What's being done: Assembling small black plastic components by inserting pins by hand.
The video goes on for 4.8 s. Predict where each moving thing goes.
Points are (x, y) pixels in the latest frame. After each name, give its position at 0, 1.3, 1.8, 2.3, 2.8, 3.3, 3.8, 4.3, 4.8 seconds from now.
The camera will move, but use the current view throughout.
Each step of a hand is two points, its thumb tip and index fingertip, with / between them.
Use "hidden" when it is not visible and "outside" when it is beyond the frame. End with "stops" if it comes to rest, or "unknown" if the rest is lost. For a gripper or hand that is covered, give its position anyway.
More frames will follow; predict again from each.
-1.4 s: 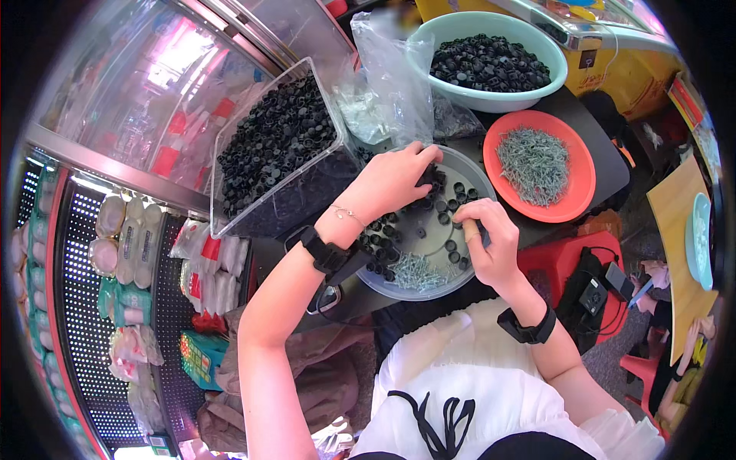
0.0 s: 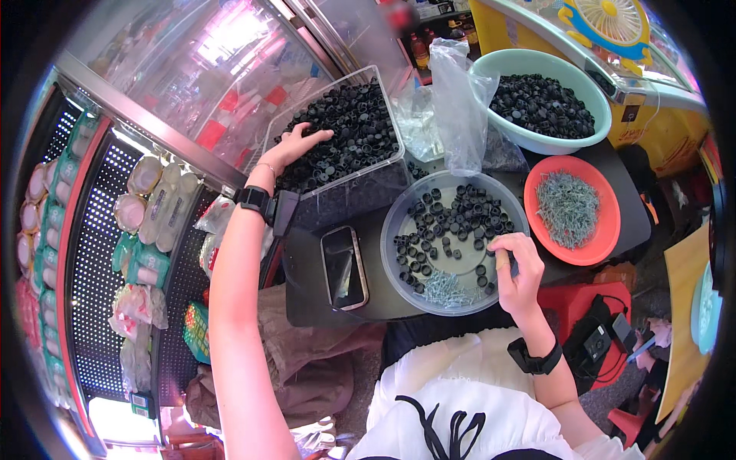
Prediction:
handful of black plastic caps: hidden (387, 118) (474, 207) hidden hidden hidden hidden hidden hidden
handful of black plastic caps: hidden hidden hidden hidden hidden hidden hidden (344, 133) (372, 111)
left hand: (329, 135)/(307, 127) (395, 120)/(386, 108) (471, 219)/(478, 201) (459, 200)/(486, 179) (481, 214)/(479, 195) (371, 95)/(361, 86) (375, 142)/(363, 123) (357, 129)/(346, 132) (389, 108)/(373, 108)

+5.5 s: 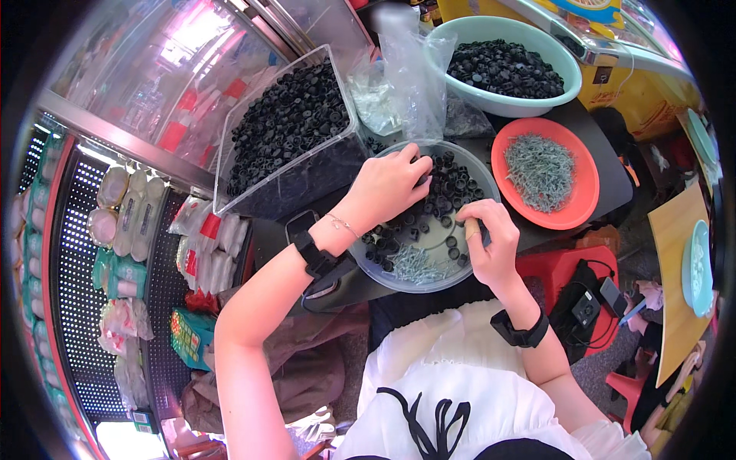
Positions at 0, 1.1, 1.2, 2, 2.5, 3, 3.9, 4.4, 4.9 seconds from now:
handful of black plastic caps: hidden hidden hidden (295, 127) (299, 129) (297, 129) (293, 122) (331, 107) (418, 197)
left hand: (429, 182)/(418, 173) (264, 144)/(250, 137) (261, 150)/(247, 143) (304, 123)/(289, 132) (305, 129)/(292, 137) (304, 122)/(295, 134) (301, 114)/(290, 128) (353, 102)/(329, 102) (428, 205)/(424, 186)
right hand: (470, 227)/(464, 217) (473, 226)/(465, 219) (473, 225)/(465, 219) (473, 226)/(467, 221) (472, 230)/(469, 226) (475, 224)/(470, 224) (478, 227)/(474, 227) (474, 222)/(470, 220) (464, 231)/(460, 225)

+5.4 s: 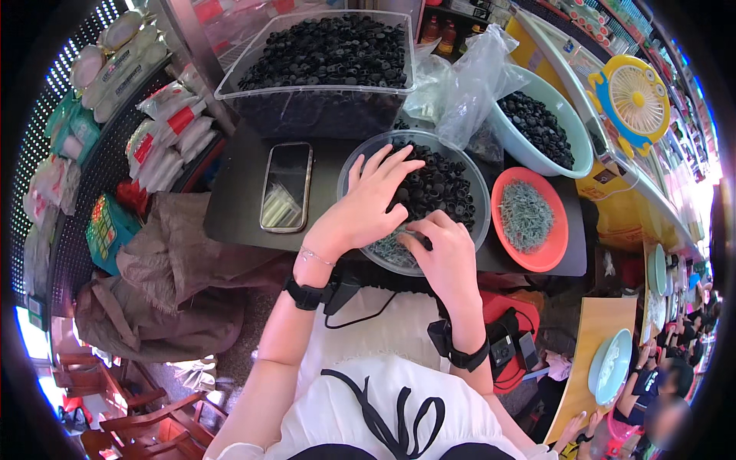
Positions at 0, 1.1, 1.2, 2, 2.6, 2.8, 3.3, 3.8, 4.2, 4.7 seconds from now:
left hand: (396, 205)/(419, 163) (408, 224)/(409, 211) (410, 225)/(410, 212) (419, 222)/(411, 209) (427, 231)/(424, 219) (426, 230)/(422, 217) (425, 222)/(416, 210) (424, 219)/(418, 205) (428, 222)/(424, 205) (424, 229)/(419, 215)
right hand: (405, 239)/(411, 233) (445, 228)/(447, 221) (445, 228)/(447, 221) (449, 221)/(451, 212) (445, 225)/(446, 215) (444, 225)/(445, 216) (437, 227)/(441, 220) (446, 223)/(448, 217) (451, 220)/(452, 216) (443, 226)/(449, 216)

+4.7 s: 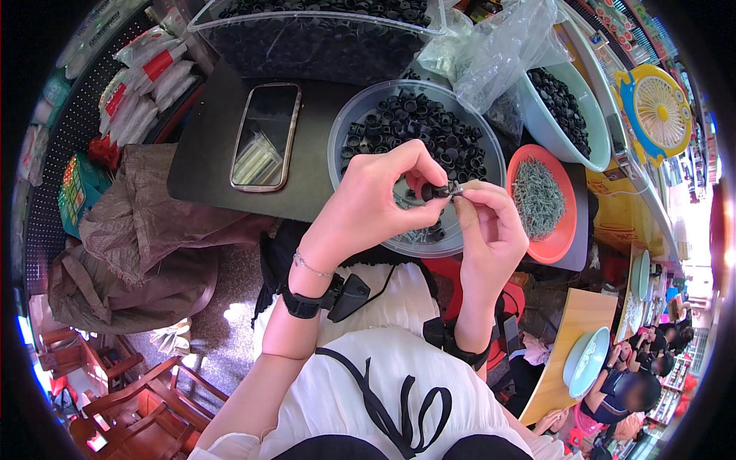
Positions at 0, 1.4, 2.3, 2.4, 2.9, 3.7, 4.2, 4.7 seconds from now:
small black plastic cap: (435, 191) (434, 191) (437, 191) (440, 195) (445, 197) (450, 210) stops
left hand: (435, 201)/(431, 184) (436, 203)/(437, 184) (434, 204)/(444, 176) (437, 208)/(448, 174) (438, 211)/(450, 174) (443, 218)/(453, 180) (439, 219)/(457, 187) (437, 218)/(455, 191)
right hand: (457, 201)/(466, 189) (455, 212)/(474, 208) (452, 208)/(469, 182) (452, 211)/(470, 185) (450, 210)/(460, 192) (464, 223)/(465, 206) (456, 229)/(458, 209) (448, 222)/(467, 217)

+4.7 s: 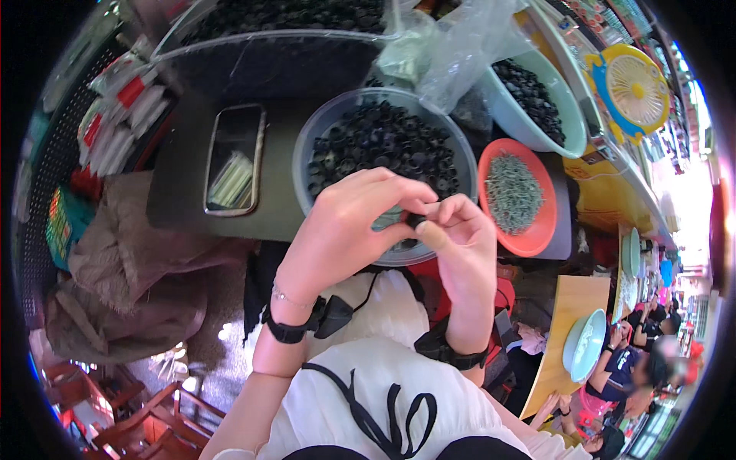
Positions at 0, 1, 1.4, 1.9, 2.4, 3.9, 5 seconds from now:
small black plastic cap: hidden hidden hidden (381, 192) (383, 195) (412, 198) (423, 209)
left hand: (407, 225)/(422, 198) (377, 207)/(390, 175) (382, 197)/(382, 179) (383, 205)/(385, 184) (381, 202)/(384, 186) (410, 210)/(417, 186) (411, 221)/(423, 180)
right hand: (419, 229)/(438, 222) (536, 132)/(543, 112) (425, 191)/(421, 184) (422, 192)/(417, 184) (429, 192)/(424, 178) (426, 204)/(429, 184) (427, 223)/(435, 200)

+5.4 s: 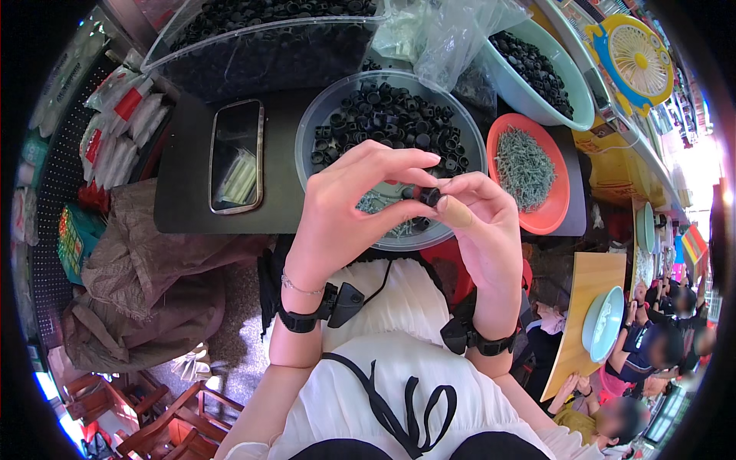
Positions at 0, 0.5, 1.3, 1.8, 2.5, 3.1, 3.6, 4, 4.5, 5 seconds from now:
small black plastic cap: hidden hidden hidden hidden hidden (393, 174) (419, 175) (414, 178) (417, 180) (420, 185)
left hand: (423, 207)/(430, 155) (427, 215)/(437, 172) (407, 210)/(419, 173) (402, 205)/(413, 176) (381, 176)/(381, 145) (392, 185)/(398, 151) (413, 200)/(422, 163) (413, 193)/(424, 170) (410, 191)/(420, 145) (413, 194)/(429, 162)
right hand: (444, 207)/(444, 185) (443, 208)/(459, 189) (540, 81)/(540, 69) (532, 49)/(532, 35) (428, 207)/(421, 202) (467, 170)/(466, 159) (442, 185)/(445, 157) (448, 197)/(449, 172) (441, 199)/(442, 185) (439, 198)/(439, 187)

